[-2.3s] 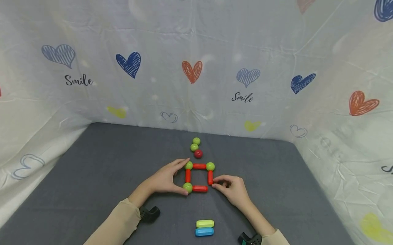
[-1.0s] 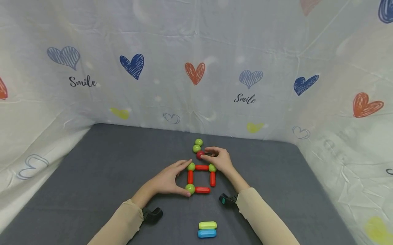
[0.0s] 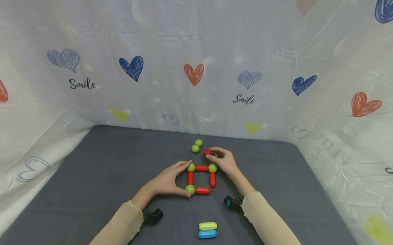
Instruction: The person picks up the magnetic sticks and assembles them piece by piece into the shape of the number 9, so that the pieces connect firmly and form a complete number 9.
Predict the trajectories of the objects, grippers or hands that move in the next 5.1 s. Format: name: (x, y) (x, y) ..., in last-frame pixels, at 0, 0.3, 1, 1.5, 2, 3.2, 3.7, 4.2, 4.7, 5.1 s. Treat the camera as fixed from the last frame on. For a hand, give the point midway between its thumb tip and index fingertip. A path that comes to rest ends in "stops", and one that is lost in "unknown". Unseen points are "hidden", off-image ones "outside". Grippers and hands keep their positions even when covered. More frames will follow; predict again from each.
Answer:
red magnetic ball: (208, 154) (218, 162) (217, 190) (215, 191) (215, 190) (216, 192) (216, 191) (216, 191) (214, 191) (212, 189)
right hand: (206, 154) (216, 162) (215, 191) (214, 192) (214, 190) (210, 168) (210, 168) (211, 167) (212, 174) (210, 178)

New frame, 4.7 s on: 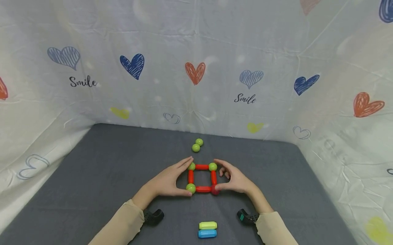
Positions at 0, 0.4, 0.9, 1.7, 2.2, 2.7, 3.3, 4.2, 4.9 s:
red magnetic ball: (215, 191) (213, 188) (213, 185) (211, 182) stops
yellow magnetic stick: (208, 225) (208, 225) (208, 225) (208, 225) (208, 225) (208, 225) (208, 224) (208, 217) (223, 191)
square frame of red sticks and green balls: (202, 178) (201, 176) (201, 174) (200, 171) (200, 170) (200, 170) (200, 170) hidden (200, 170)
right hand: (212, 173) (210, 178) (210, 175) (210, 172) (217, 169) (213, 213) (212, 225) (211, 218) (224, 195)

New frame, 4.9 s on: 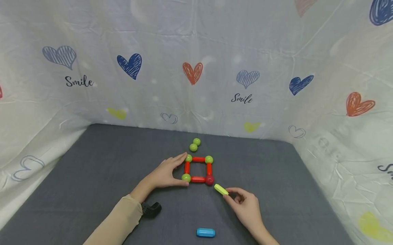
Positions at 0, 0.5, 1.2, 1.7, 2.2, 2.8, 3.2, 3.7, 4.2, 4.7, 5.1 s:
yellow magnetic stick: (221, 190) (219, 187) (211, 193) stops
right hand: (222, 194) (221, 192) (213, 197) (213, 189) (210, 168) stops

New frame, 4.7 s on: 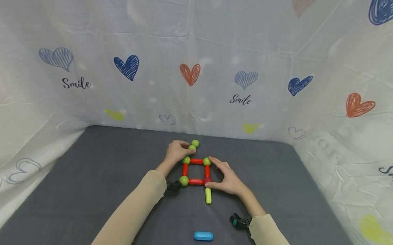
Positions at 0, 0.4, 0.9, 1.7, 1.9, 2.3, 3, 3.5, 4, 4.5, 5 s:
green magnetic ball: (192, 148) (192, 149) (192, 149) (203, 196) (206, 205) (207, 209) stops

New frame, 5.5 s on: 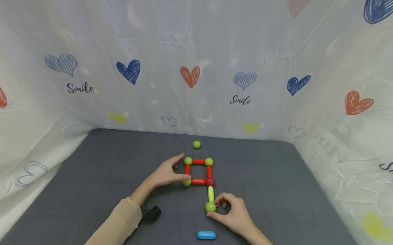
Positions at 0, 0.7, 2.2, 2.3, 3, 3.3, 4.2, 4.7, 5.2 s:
left hand: (186, 165) (213, 197) (214, 195) (213, 195) (189, 163) (187, 170) stops
right hand: (209, 210) (209, 209) (209, 209) (209, 209) (209, 208) (209, 208) (210, 201) (214, 170) (207, 169)

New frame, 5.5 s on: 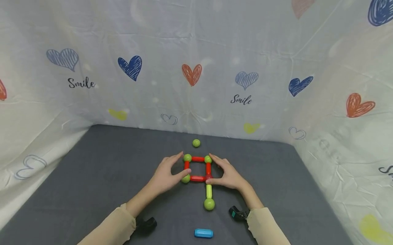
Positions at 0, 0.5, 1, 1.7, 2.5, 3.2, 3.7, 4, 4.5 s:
blue magnetic stick: (204, 233) (204, 233) (204, 234) (194, 208) (196, 205) stops
left hand: (186, 164) (199, 230) (200, 237) (191, 211) (193, 207) (195, 206) (194, 203) (190, 169) (191, 142)

